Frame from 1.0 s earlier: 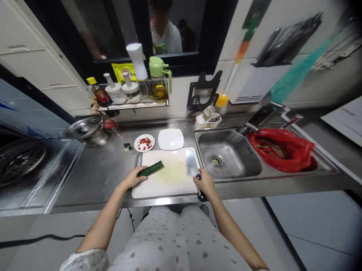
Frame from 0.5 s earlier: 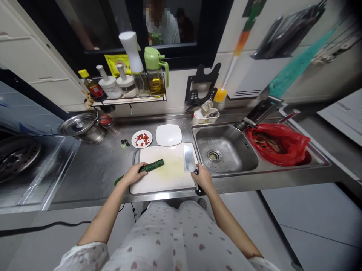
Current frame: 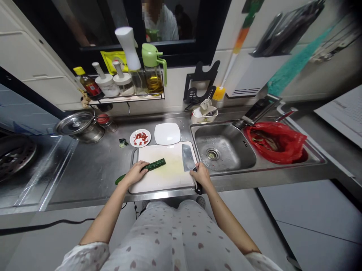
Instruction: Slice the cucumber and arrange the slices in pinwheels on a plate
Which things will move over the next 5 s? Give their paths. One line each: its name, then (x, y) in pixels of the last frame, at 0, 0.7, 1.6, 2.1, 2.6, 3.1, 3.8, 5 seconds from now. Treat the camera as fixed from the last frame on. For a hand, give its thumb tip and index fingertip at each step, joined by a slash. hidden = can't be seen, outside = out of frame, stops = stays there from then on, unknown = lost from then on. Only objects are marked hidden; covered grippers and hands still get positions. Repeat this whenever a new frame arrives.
black-handled cleaver: (192, 167) (189, 167) (172, 166) (171, 167) (169, 166) (169, 168) (167, 166) (166, 164)
left hand: (147, 169)/(150, 163) (159, 166)/(160, 160) (161, 164)/(163, 159) stops
right hand: (193, 171)/(195, 166) (189, 168)/(188, 167) (175, 169)/(174, 169) (173, 171)/(172, 170) (171, 169)/(169, 167) (171, 170)/(169, 169) (169, 168)/(167, 166) (168, 167)/(166, 165)

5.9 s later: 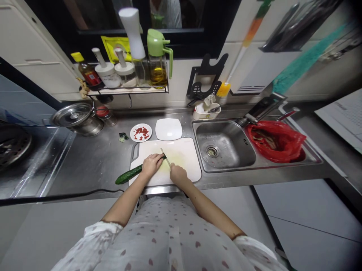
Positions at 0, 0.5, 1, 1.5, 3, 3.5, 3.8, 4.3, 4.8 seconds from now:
black-handled cleaver: (171, 168) (175, 174) (179, 176) (185, 166) (186, 166) (188, 162) (188, 162) (187, 161) (177, 161)
thin round cucumber slice: hidden hidden hidden hidden (168, 153) (144, 147) stops
left hand: (162, 159)/(164, 155) (162, 159)/(163, 155) (162, 159)/(163, 155) (162, 159)/(161, 152) (165, 154)/(166, 153) (143, 148)/(142, 145) (140, 146)/(140, 143) (144, 147)/(142, 143) (161, 156)/(162, 155)
right hand: (174, 171)/(172, 169) (178, 176)/(176, 174) (182, 178)/(180, 176) (186, 170)/(186, 167) (186, 170)/(186, 161) (188, 166)/(189, 160) (188, 166)/(189, 159) (188, 164)/(188, 160) (178, 163)/(178, 164)

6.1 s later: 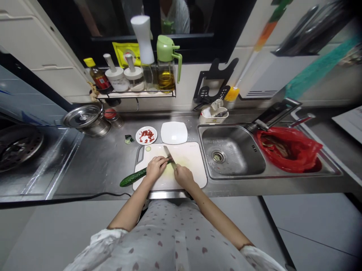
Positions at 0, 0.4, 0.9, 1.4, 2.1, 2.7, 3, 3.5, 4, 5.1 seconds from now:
black-handled cleaver: (175, 165) (173, 161) (173, 162) (179, 175) (176, 171) (177, 176) (177, 174) (175, 172) (178, 177) (178, 177)
right hand: (177, 170)/(176, 170) (174, 165)/(174, 164) (174, 166)/(173, 164) (182, 178)/(180, 178) (179, 175)/(177, 174) (181, 178)/(178, 178) (179, 177)/(177, 176) (177, 175)/(175, 173) (180, 180)/(178, 180) (181, 180)/(179, 179)

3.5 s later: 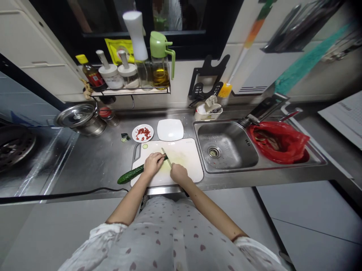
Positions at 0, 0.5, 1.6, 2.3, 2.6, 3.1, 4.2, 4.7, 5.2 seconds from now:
black-handled cleaver: (172, 167) (175, 172) (176, 172) (184, 167) (186, 168) (187, 169) (189, 168) (189, 168) (183, 165)
thin round cucumber slice: hidden hidden hidden (172, 156) (170, 156) (171, 158) (144, 145) stops
left hand: (163, 158)/(165, 156) (163, 158)/(165, 156) (163, 158)/(165, 156) (160, 155)/(162, 153) (165, 155)/(165, 152) (168, 156)/(169, 156) (145, 146)/(146, 145) (146, 146)/(146, 145) (161, 156)/(161, 154)
right hand: (174, 170)/(172, 169) (178, 175)/(176, 175) (178, 175)/(176, 174) (185, 172)/(185, 168) (185, 173)/(185, 163) (186, 174)/(186, 164) (191, 173)/(191, 166) (190, 173)/(190, 166) (185, 168)/(185, 167)

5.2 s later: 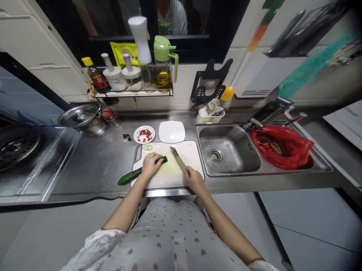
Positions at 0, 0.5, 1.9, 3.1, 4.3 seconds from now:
black-handled cleaver: (184, 168) (177, 168) (176, 170) (175, 171) (172, 169)
right hand: (186, 171)/(185, 170) (179, 172)/(178, 172) (179, 173)/(178, 173) (177, 174)/(175, 173) (175, 172)/(172, 171)

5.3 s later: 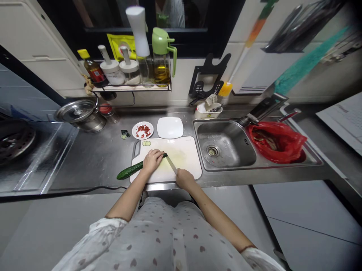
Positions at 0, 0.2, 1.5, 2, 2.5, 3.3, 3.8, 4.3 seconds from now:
black-handled cleaver: (177, 172) (180, 172) (188, 167) (188, 165) (189, 165) (189, 165) (187, 163) (179, 161)
thin round cucumber slice: hidden (167, 154) (173, 157) (164, 147) (146, 143) stops
left hand: (162, 155)/(165, 153) (162, 155)/(164, 153) (172, 156)/(172, 154) (161, 148)/(161, 147) (148, 145)/(147, 143) (149, 145)/(149, 143) (150, 149)/(150, 148) (163, 158)/(163, 153)
right hand: (179, 175)/(177, 175) (182, 173)/(180, 174) (186, 172)/(187, 163) (190, 171)/(190, 162) (190, 171)/(190, 163) (190, 171)/(190, 164) (189, 169)/(189, 162) (181, 163)/(180, 164)

